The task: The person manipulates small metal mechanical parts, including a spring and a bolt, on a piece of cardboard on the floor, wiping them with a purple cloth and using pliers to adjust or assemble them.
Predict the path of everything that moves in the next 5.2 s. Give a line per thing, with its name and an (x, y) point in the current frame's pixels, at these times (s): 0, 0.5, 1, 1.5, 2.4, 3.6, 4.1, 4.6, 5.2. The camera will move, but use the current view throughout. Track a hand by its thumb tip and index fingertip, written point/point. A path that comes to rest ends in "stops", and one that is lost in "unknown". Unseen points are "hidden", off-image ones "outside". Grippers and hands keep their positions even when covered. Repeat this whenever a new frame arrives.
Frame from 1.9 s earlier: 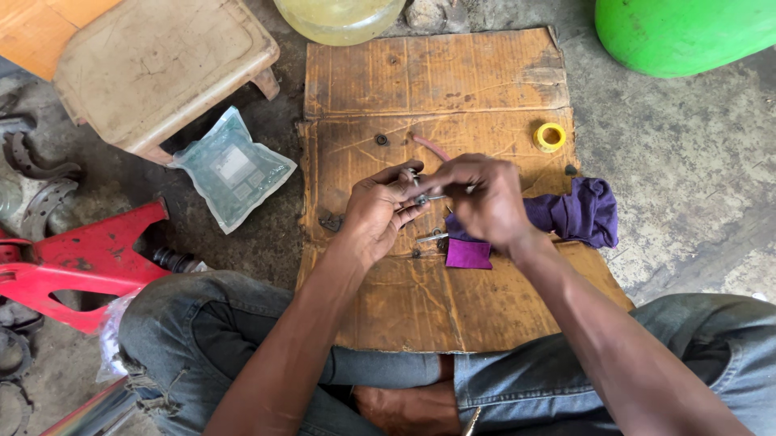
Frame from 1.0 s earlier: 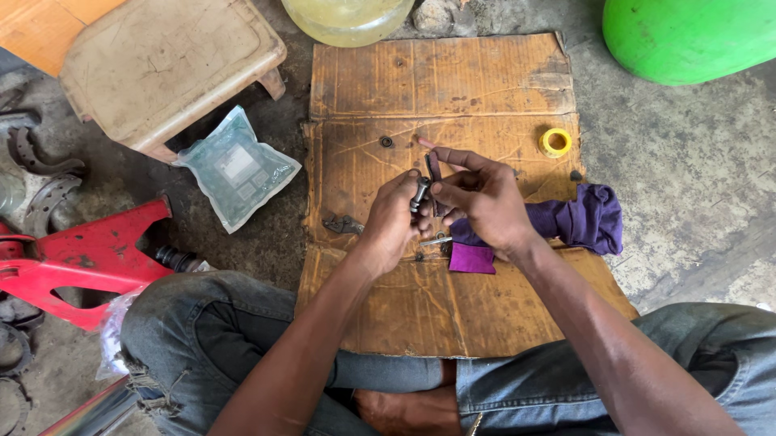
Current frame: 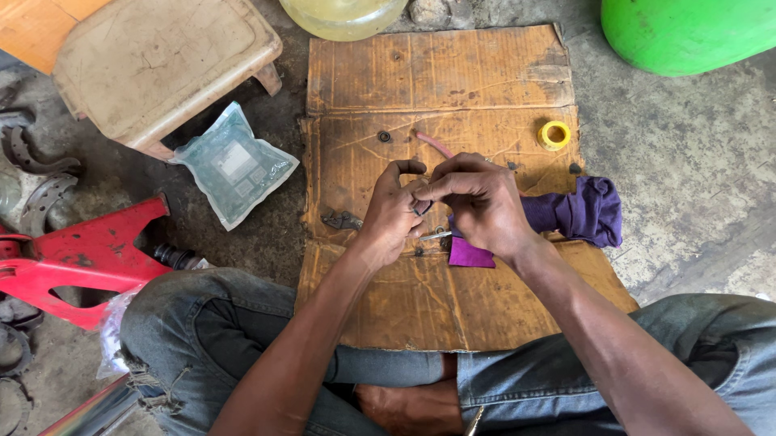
dark folded sandpaper strip: (423, 203) (441, 160) (424, 187) (425, 195) hidden hidden hidden (433, 192) hidden
left hand: (427, 180)/(424, 169) (417, 176)/(417, 171) (419, 183)/(419, 173) (421, 185)/(417, 179) (426, 185)/(421, 183) (418, 187)/(419, 181) (419, 194)/(416, 184) (422, 185)/(424, 180) (417, 190)/(416, 179)
right hand: (451, 197)/(421, 192) (453, 172)/(447, 163) (437, 199)/(427, 188) (445, 206)/(426, 191) (463, 187)/(429, 199) (457, 197)/(422, 196) (467, 187)/(431, 189) (466, 186)/(439, 179) (463, 195)/(428, 187)

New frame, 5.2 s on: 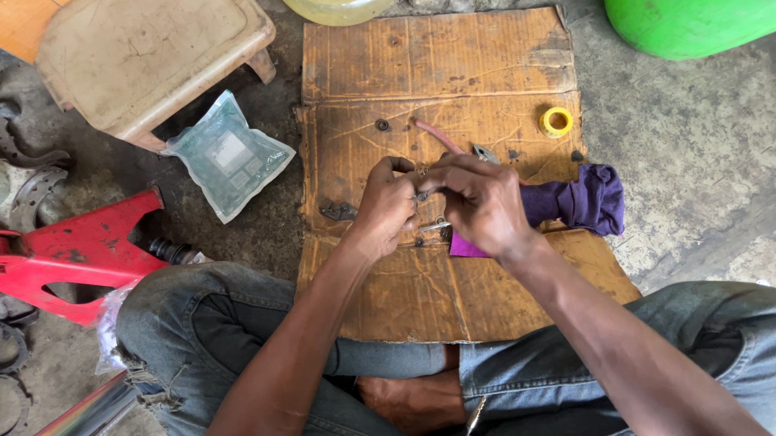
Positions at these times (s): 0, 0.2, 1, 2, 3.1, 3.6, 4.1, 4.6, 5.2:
small cylindrical metal piston: (421, 195) (418, 198) (420, 195) (423, 196) (417, 200) (417, 200) (409, 184) (414, 186) (407, 184)
dark folded sandpaper strip: hidden hidden (429, 181) hidden hidden hidden (438, 193) (426, 206) (441, 157)
left hand: (416, 183)/(414, 172) (422, 180)/(415, 175) (421, 178)/(416, 172) (423, 180)/(415, 173) (424, 185)/(413, 179) (415, 184)/(414, 176) (405, 166)/(401, 161) (407, 174)/(399, 168) (408, 179)/(405, 184)
right hand: (462, 188)/(427, 181) (467, 185)/(425, 185) (459, 183)/(434, 176) (477, 161)/(450, 158) (461, 185)/(425, 185) (467, 181)/(423, 183) (435, 164)/(434, 172) (428, 174)/(430, 176) (442, 160)/(441, 155)

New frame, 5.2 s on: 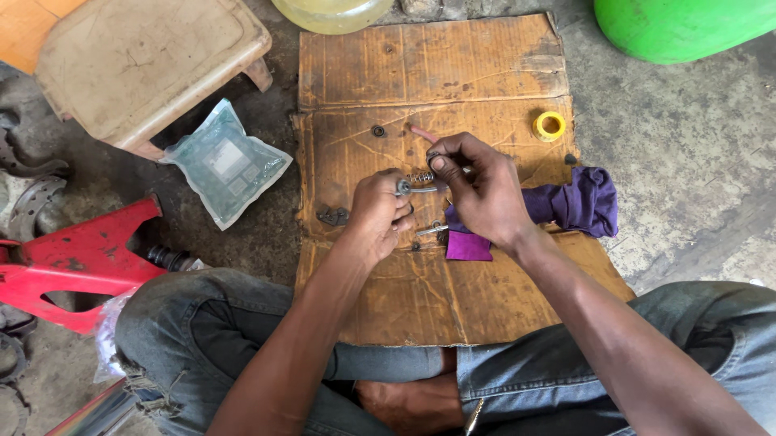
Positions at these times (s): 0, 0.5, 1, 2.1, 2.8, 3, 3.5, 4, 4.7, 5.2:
small cylindrical metal piston: (403, 187) (416, 202) (410, 213) (415, 204) (407, 194) (408, 195) (410, 199) (410, 197) (408, 193) (415, 197)
dark folded sandpaper strip: (435, 160) (420, 196) hidden (414, 190) (425, 201) (423, 210) stops
left hand: (403, 182)/(400, 187) (419, 186)/(419, 199) (416, 188)/(419, 184) (416, 186)/(419, 198) (395, 150)/(414, 188) (387, 159)/(422, 186) (410, 157)/(416, 197) (399, 156)/(424, 196) (400, 174)/(419, 189) (410, 176)/(430, 183)
right hand: (436, 162)/(435, 158) (451, 194)/(419, 184) (447, 204)/(420, 203) (431, 196)/(416, 182) (421, 173)/(418, 173) (415, 181)/(412, 177) (416, 178)/(418, 179) (418, 180)/(420, 174) (425, 168)/(428, 169) (420, 171)/(425, 171)

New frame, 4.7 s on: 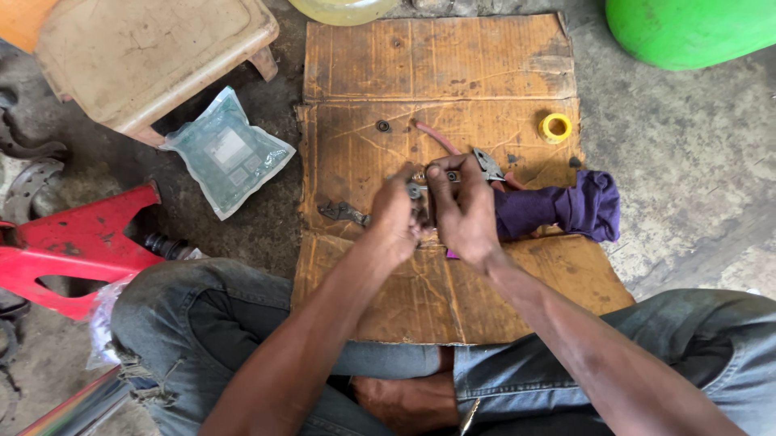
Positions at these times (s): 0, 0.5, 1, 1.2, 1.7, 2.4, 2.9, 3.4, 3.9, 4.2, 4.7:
dark folded sandpaper strip: (432, 203) (429, 208) (423, 205) (452, 183) (417, 191) hidden hidden hidden (432, 214) stops
left hand: (405, 172)/(424, 188) (416, 175)/(436, 182) (410, 175)/(434, 173) (417, 177)/(418, 198) (426, 184)/(409, 207) (429, 184)/(417, 204) (432, 183)/(417, 204) (432, 171)/(411, 199) (420, 173)/(432, 186) (419, 175)/(435, 179) (421, 171)/(422, 181)
right hand: (433, 167)/(436, 168) (428, 170)/(432, 170) (429, 180)/(431, 176) (451, 155)/(453, 149) (457, 207)/(420, 201) (465, 198)/(426, 208) (463, 190)/(435, 184) (469, 190)/(433, 200) (428, 179)/(427, 184) stops

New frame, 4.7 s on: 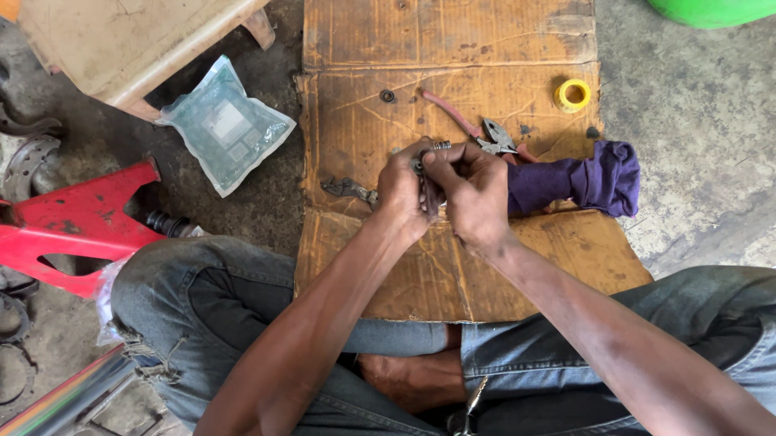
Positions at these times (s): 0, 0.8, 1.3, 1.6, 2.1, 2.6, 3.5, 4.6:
small cylindrical metal piston: (418, 166) (417, 163) (413, 161) (416, 164) (423, 170) (419, 164) (422, 170) (432, 147)
dark folded sandpaper strip: (432, 189) (433, 190) (430, 186) (434, 185) (438, 186) (433, 189) (436, 185) (454, 162)
left hand: (425, 145)/(427, 156) (417, 144)/(433, 151) (414, 145)/(426, 158) (416, 153)/(434, 158) (427, 146)/(443, 153) (415, 148)/(429, 141) (426, 144)/(435, 160) (414, 124)/(429, 151)
right hand: (430, 156)/(430, 162) (429, 157)/(431, 164) (427, 155)/(426, 163) (430, 154)/(428, 161) (434, 153)/(431, 157) (436, 159)/(434, 162) (432, 157)/(429, 159) (449, 139)/(446, 135)

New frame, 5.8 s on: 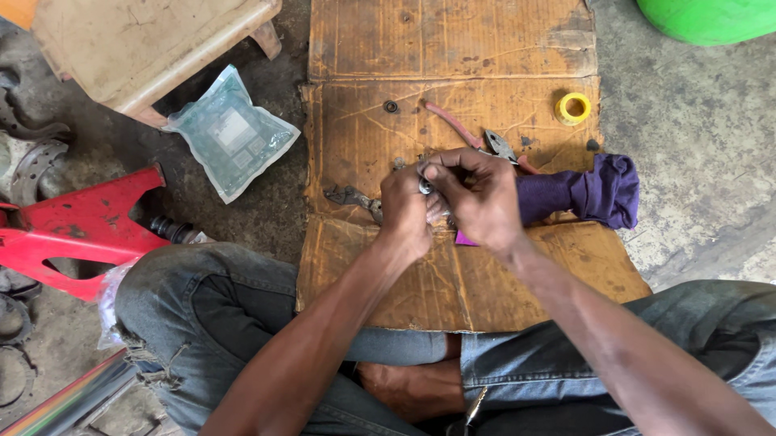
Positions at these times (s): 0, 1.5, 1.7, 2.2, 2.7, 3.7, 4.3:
left hand: (428, 164)/(433, 178) (438, 167)/(439, 190) (428, 145)/(433, 177) (430, 148)/(431, 176) (427, 149)/(427, 175) (428, 166)/(443, 157) (434, 157)/(437, 185)
right hand: (432, 170)/(426, 164) (466, 190)/(434, 189) (455, 176)/(439, 168) (457, 176)/(442, 168) (455, 177)/(438, 172) (467, 176)/(433, 176) (460, 168)/(433, 168)

